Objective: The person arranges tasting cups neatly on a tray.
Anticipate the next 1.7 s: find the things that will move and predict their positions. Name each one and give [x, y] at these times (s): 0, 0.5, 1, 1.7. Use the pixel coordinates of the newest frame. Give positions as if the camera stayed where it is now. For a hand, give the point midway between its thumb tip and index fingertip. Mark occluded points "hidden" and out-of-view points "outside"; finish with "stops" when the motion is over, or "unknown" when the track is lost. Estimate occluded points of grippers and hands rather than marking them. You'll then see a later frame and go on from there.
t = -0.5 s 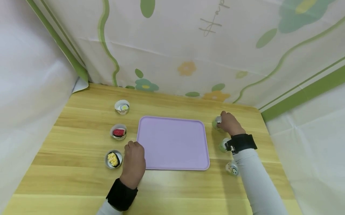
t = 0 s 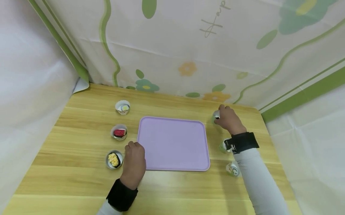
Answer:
tasting cup with triangular rice ball: [217, 117] [197, 114] [168, 118] [152, 125]
right hand: [219, 117] [197, 113] [168, 119] [151, 123]

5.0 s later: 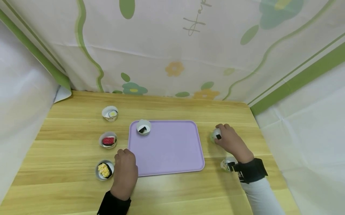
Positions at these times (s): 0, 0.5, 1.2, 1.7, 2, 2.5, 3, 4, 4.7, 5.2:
tasting cup with square-seaweed rice ball: [217, 136] [208, 127] [188, 120] [170, 123] [164, 125] stops
right hand: [217, 134] [207, 125] [187, 119] [169, 122] [163, 124] [161, 126] [161, 126] [193, 123] [219, 147] [224, 161]

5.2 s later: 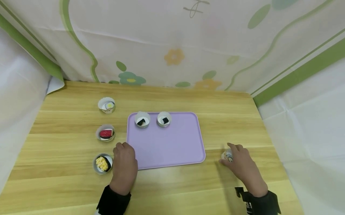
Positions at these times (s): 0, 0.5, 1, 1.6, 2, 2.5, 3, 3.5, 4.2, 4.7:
tasting cup with white spiral sushi: [228, 156] [228, 156] [226, 152] [213, 129] [195, 119] [181, 119] stops
right hand: [226, 154] [228, 156] [226, 151] [213, 127] [193, 119] [180, 118] [178, 120] [194, 127] [205, 151] [207, 151]

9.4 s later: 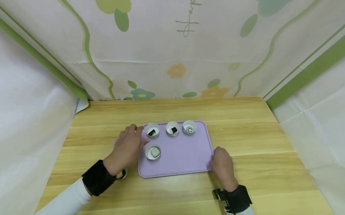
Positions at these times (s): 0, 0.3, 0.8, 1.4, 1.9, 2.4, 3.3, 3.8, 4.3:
tasting cup with red sushi: [123, 143] [123, 143] [124, 143] [125, 142] [132, 134] [155, 139] hidden hidden [176, 151]
left hand: [145, 136] [129, 135] [126, 143] [126, 143] [134, 136] [157, 141] [176, 154] [175, 154] [178, 151]

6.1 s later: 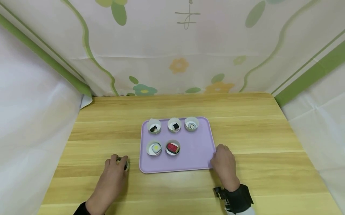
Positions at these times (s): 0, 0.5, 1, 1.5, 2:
tasting cup with yellow corn sushi: [123, 164] [124, 155] [143, 141] [176, 137] [194, 143]
left hand: [125, 167] [126, 156] [148, 143] [180, 139] [195, 148]

